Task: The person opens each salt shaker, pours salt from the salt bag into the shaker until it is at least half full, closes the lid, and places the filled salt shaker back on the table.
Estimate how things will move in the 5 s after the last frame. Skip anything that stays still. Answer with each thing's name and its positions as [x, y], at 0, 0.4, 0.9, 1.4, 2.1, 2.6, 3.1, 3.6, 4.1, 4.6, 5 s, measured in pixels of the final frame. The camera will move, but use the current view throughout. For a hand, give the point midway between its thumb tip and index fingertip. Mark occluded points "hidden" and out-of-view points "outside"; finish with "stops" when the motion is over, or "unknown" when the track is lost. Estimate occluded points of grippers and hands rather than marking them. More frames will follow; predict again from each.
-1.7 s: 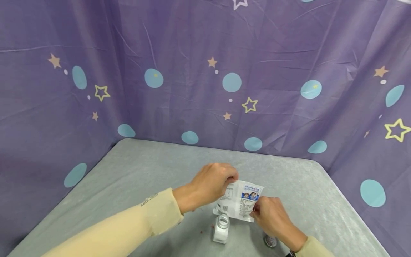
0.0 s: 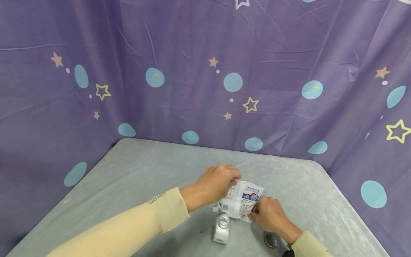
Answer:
right hand: [245, 214] [245, 215] [244, 213] [245, 213] [246, 211] [247, 212] [248, 213] [248, 213] [249, 215] [255, 222] [258, 229]

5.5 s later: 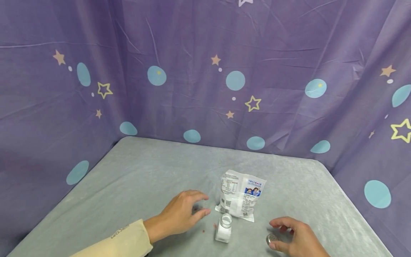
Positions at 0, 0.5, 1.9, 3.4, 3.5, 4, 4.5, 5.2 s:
perforated metal shaker lid: [272, 240] [272, 240] [270, 235] [261, 229] [261, 229] [258, 228] [255, 226] [252, 224]
left hand: [205, 205] [204, 207] [204, 212] [217, 228] [217, 228] [220, 228] [221, 230] [221, 233]
right hand: [264, 234] [267, 241] [262, 237] [254, 232] [254, 232] [251, 230] [248, 228] [245, 225]

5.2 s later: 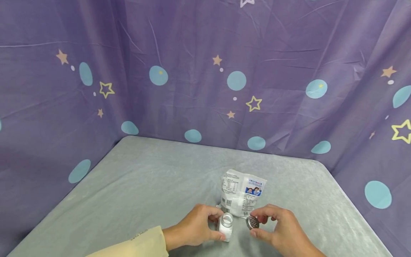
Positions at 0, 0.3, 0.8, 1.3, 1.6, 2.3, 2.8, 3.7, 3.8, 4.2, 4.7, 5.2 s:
perforated metal shaker lid: [252, 223] [250, 222] [247, 220] [243, 219] [241, 219] [233, 216] [231, 217] [228, 219] [228, 219] [229, 219] [232, 219] [236, 220]
right hand: [245, 224] [243, 223] [240, 222] [236, 222] [234, 221] [227, 219] [224, 220] [221, 221] [221, 221] [222, 221] [226, 222] [229, 223]

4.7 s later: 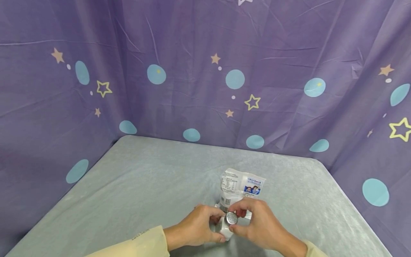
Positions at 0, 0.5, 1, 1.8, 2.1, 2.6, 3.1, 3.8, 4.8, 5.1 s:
perforated metal shaker lid: [231, 218] [235, 219] [238, 220] stops
right hand: [225, 222] [228, 222] [232, 223] [233, 225] [233, 225] [230, 225] [232, 227] stops

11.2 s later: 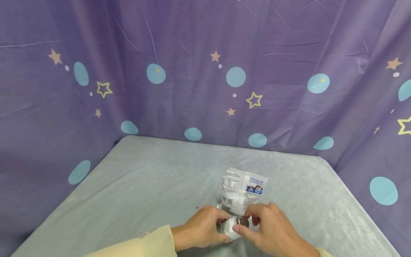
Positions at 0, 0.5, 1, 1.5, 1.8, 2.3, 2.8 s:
perforated metal shaker lid: [243, 222] [243, 223] [244, 223] [243, 223] [240, 222] [233, 220] [228, 219]

